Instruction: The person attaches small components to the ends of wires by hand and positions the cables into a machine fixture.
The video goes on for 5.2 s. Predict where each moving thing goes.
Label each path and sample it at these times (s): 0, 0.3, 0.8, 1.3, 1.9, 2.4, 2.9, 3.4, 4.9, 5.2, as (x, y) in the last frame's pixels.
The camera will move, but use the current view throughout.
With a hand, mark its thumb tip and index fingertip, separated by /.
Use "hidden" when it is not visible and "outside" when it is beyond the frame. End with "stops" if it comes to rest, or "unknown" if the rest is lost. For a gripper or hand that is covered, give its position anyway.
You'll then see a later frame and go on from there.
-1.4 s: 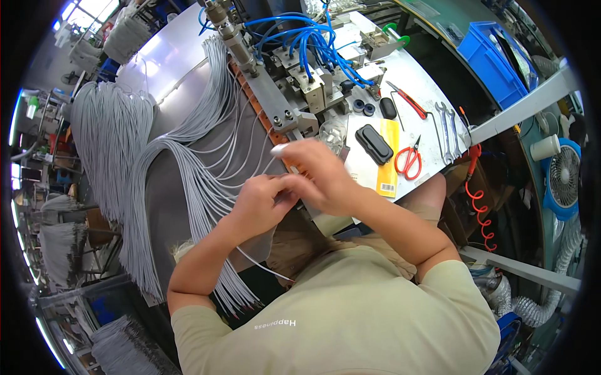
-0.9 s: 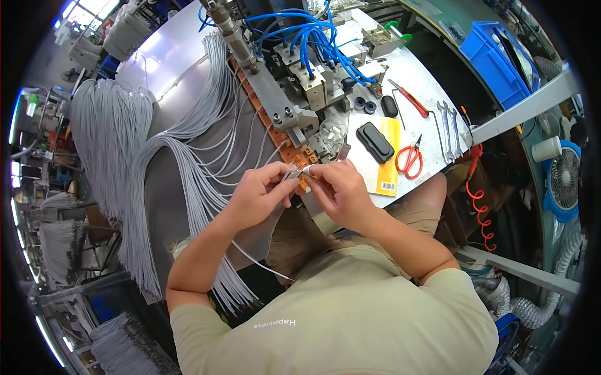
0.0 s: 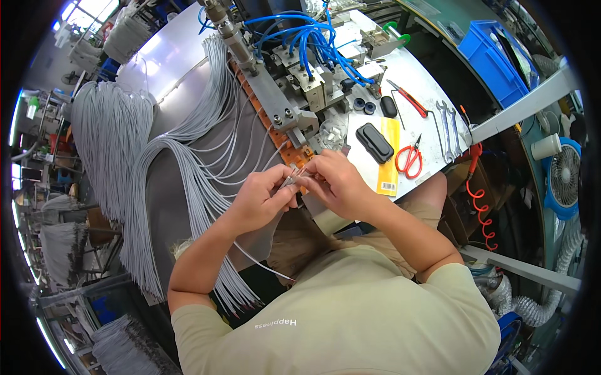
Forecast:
single grey cable: hidden (291, 166) (299, 163) (268, 165) stops
single grey cable: hidden hidden hidden hidden hidden (285, 178) (300, 162) (272, 153) stops
single grey cable: hidden hidden hidden hidden hidden hidden hidden hidden (302, 162) (280, 155)
left hand: (294, 186)/(298, 181) (295, 191)/(298, 185) (294, 184)/(296, 172) (296, 180)/(298, 171) (294, 188)/(298, 182) (305, 231)/(314, 223) (296, 184)/(296, 180) (295, 177)/(295, 171) (296, 185)/(296, 177) (291, 182)/(293, 176)
right hand: (303, 180)/(308, 174) (323, 150)/(329, 153) (324, 145)/(327, 153) (308, 177)/(309, 169) (307, 180)/(309, 174) (318, 148)/(323, 153) (320, 145)/(326, 152) (307, 179)/(310, 170) (318, 145)/(324, 154) (329, 159)/(330, 163)

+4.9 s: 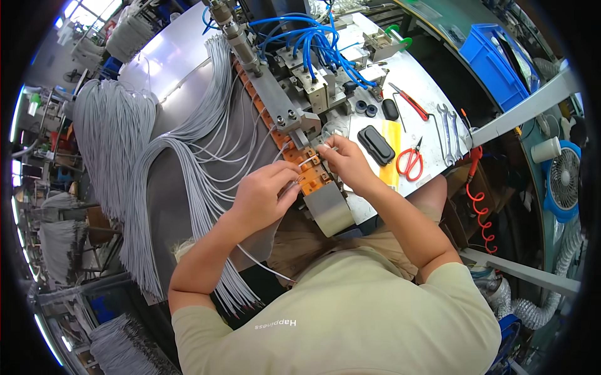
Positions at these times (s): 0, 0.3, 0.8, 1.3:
single grey cable: (303, 163) (283, 155) stops
right hand: (318, 146)/(324, 155) (330, 160)/(331, 165) (308, 179)/(308, 172) (304, 178)/(309, 171)

